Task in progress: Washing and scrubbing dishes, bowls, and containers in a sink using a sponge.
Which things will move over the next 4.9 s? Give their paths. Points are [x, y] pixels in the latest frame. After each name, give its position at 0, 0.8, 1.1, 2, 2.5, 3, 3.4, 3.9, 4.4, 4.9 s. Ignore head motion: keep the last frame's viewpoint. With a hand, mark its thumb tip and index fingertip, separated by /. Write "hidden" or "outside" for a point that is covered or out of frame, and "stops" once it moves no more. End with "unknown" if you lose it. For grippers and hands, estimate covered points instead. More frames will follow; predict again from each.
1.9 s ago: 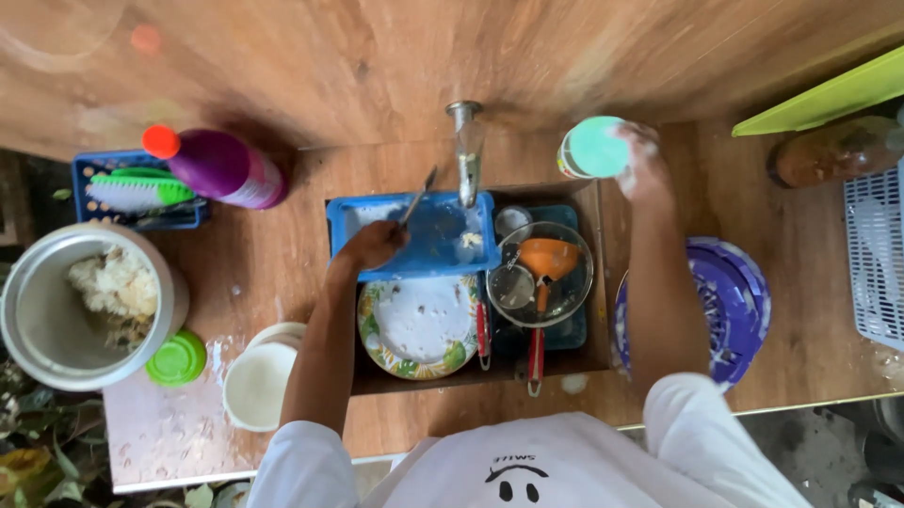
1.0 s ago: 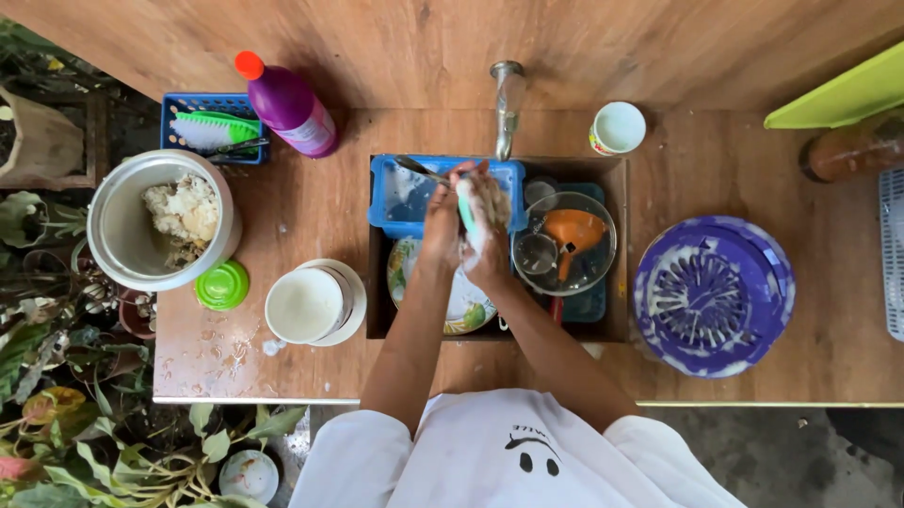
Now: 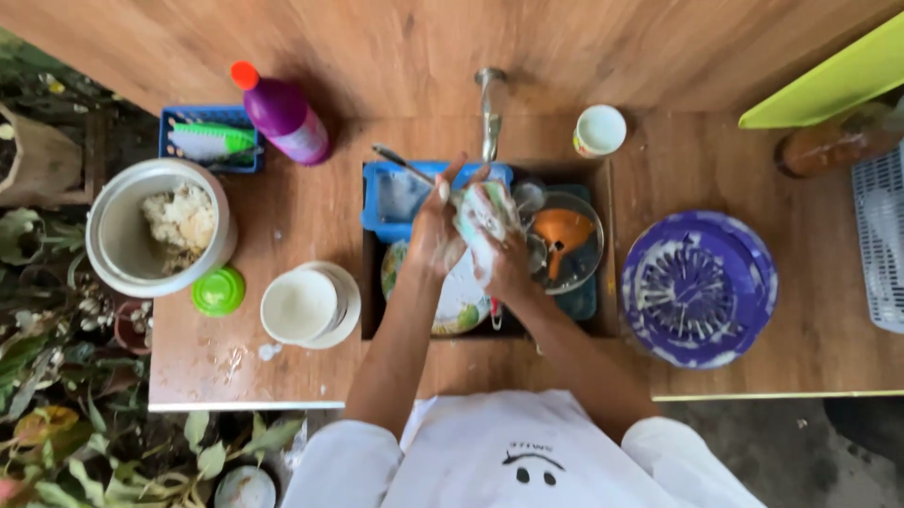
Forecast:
mint green sponge: [480, 212] [477, 214] [483, 215] [464, 214] [464, 206] [488, 241] [506, 209] [511, 196] [500, 203] [506, 202]
large metal spoon: [435, 183] [442, 179] [429, 180] [441, 161] [462, 161] [451, 197] [491, 212] [480, 225] [481, 233] [485, 233]
left hand: [437, 177]/[464, 156] [457, 182]/[470, 181] [436, 173]/[449, 178] [436, 159]/[469, 164] [456, 165]/[483, 175] [442, 172]/[457, 191] [488, 189]/[491, 176] [460, 255]/[452, 203] [465, 263]/[484, 235] [476, 275]/[470, 242]
right hand: [477, 234]/[466, 206] [470, 218]/[466, 187] [466, 239]/[460, 211] [463, 241]/[460, 209] [454, 236]/[462, 191] [493, 246]/[488, 230] [489, 201]/[486, 199] [521, 183]/[514, 185] [514, 186]/[506, 186] [493, 205]/[497, 193]

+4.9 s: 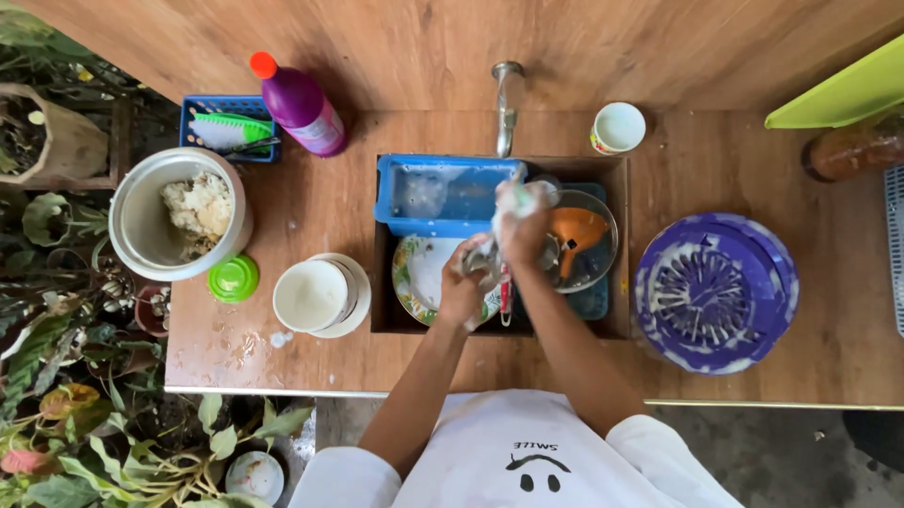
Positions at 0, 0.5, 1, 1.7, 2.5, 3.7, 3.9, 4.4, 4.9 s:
mint green sponge: [521, 199] [523, 197] [499, 283] [563, 310] [743, 371] [566, 263] [561, 258] [560, 272] [544, 248]
large metal spoon: [499, 230] [483, 244] [489, 254] [523, 268] [722, 290] [689, 276] stops
purple plastic plate: [709, 296] [709, 296] [709, 296] [709, 296] [740, 279] [710, 283] stops
left hand: [489, 272]/[483, 238] [468, 277]/[469, 251] [455, 285]/[455, 288] [479, 254]/[480, 259] [666, 292]/[657, 284] [463, 262]/[456, 265] [482, 243]/[475, 246] [463, 212]/[462, 210] [445, 182]/[450, 178]
right hand: [508, 201]/[513, 189] [554, 156]/[537, 168] [489, 251]/[485, 255] [563, 278]/[555, 278] [753, 341]/[764, 342] [578, 233]/[577, 227] [572, 252]/[568, 242] [569, 266]/[569, 253] [550, 244]/[552, 232]

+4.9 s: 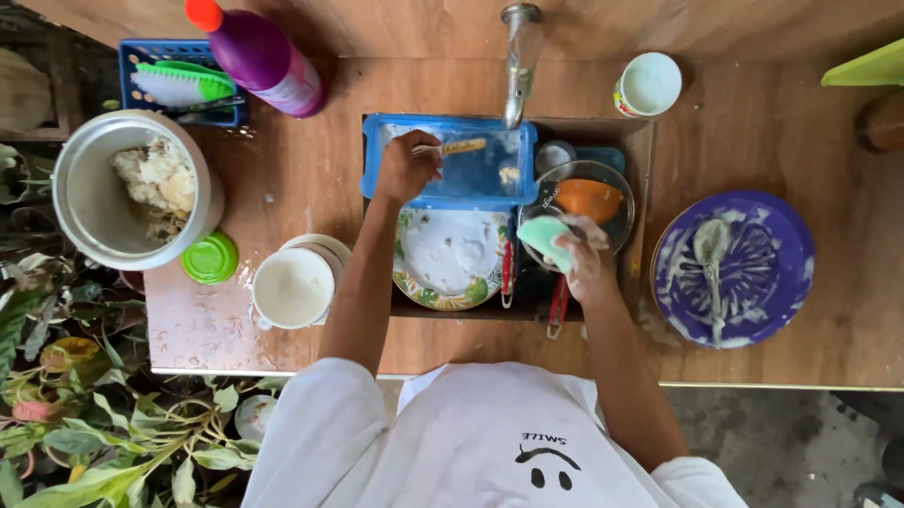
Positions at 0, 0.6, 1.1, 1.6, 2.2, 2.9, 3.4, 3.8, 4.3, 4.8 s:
mint green sponge: [547, 241] [498, 211] [498, 226] [506, 239] [525, 220] [737, 297] [718, 276] [712, 276] [707, 281] [704, 281]
white plastic fork: [449, 148] [480, 196] [469, 203] [487, 201] [507, 198] [736, 275] [731, 255] [729, 256] stops
blue rectangular plastic container: [449, 161] [449, 161] [449, 161] [449, 161] [449, 161] [445, 165] [432, 202] [429, 248] [435, 260] [408, 244]
left hand: [430, 156]/[436, 150] [485, 197]/[492, 194] [475, 201]/[486, 199] [476, 219]/[499, 222] [490, 224]/[498, 244] [433, 202]/[435, 201] [423, 245]/[427, 241] [415, 270]/[418, 264] [424, 262]/[425, 251] [445, 239]/[443, 234]
right hand: [553, 239]/[557, 221] [479, 219]/[486, 192] [482, 254]/[476, 236] [477, 233]/[486, 224] [503, 226]/[492, 218] [712, 279]/[721, 281] [703, 275]/[712, 275] stops

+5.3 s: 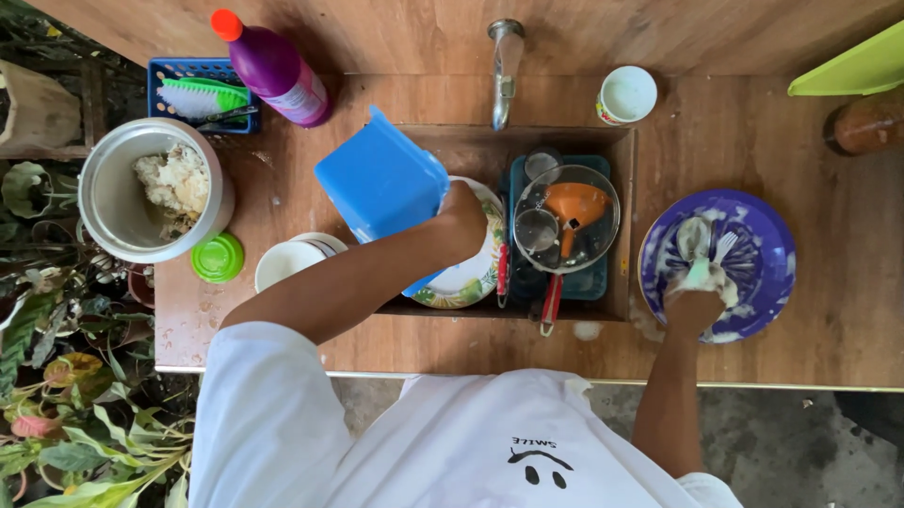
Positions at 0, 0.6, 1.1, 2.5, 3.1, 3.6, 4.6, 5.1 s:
mint green sponge: [698, 275] [592, 238] [566, 200] [579, 76] [579, 76] [620, 95] [501, 188] [427, 246]
blue rectangular plastic container: [387, 198] [459, 210] [473, 240] [457, 183] [457, 180] [450, 188] [433, 196] [429, 211]
left hand: [455, 237]/[461, 230] [436, 278]/[432, 276] [444, 240]/[416, 220] [418, 211]/[415, 204] [425, 207]/[422, 202] [412, 216]/[408, 208] [410, 235]/[418, 225] [402, 224]/[403, 219]
right hand: [684, 266]/[702, 267] [584, 208]/[590, 212] [544, 209]/[552, 184] [482, 79]/[470, 18] [514, 117]/[506, 53] [619, 103]/[613, 89] [442, 256]/[442, 249] [447, 216]/[444, 206]

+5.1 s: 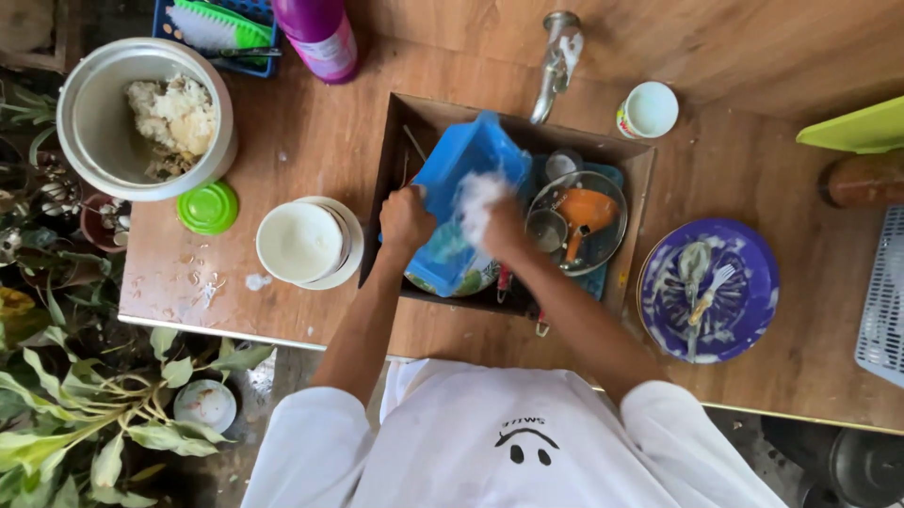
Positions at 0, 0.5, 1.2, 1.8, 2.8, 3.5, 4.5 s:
mint green sponge: [452, 237] [482, 228] [482, 228] [482, 228] hidden hidden hidden
blue rectangular plastic container: [459, 202] [498, 189] [495, 187] [485, 186] [468, 190] [470, 200] [466, 204]
left hand: [421, 209]/[423, 203] [455, 190]/[455, 179] [453, 193]/[454, 180] [446, 196]/[450, 186] [443, 209]/[450, 201] [442, 213]/[449, 204] [434, 216]/[450, 173]
right hand: [472, 210]/[471, 199] [584, 58]/[582, 41] [580, 50]/[582, 25] [534, 132]/[551, 99] [442, 223]/[443, 214] [497, 185]/[497, 189] [432, 257]/[431, 252]

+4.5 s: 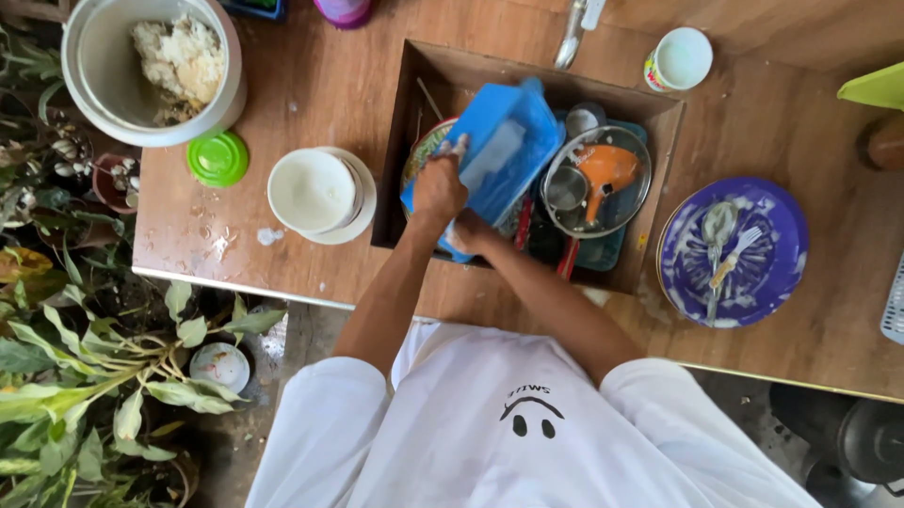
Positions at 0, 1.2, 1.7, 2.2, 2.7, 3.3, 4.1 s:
mint green sponge: hidden [510, 156] [516, 159] [521, 161] hidden hidden [493, 221]
blue rectangular plastic container: [484, 167] [480, 171] [484, 169] [479, 173] [478, 167] [493, 161] [490, 131]
left hand: [451, 180]/[467, 134] [451, 187]/[467, 141] [458, 183]/[471, 141] [453, 184]/[466, 142] [450, 181]/[465, 138] [442, 188]/[456, 140] [440, 182]/[440, 172]
right hand: [446, 226]/[446, 221] [511, 176]/[514, 147] [464, 242]/[460, 235] [528, 180]/[520, 159] [501, 144]/[505, 145] [442, 206]/[452, 208] [513, 230]/[502, 226]

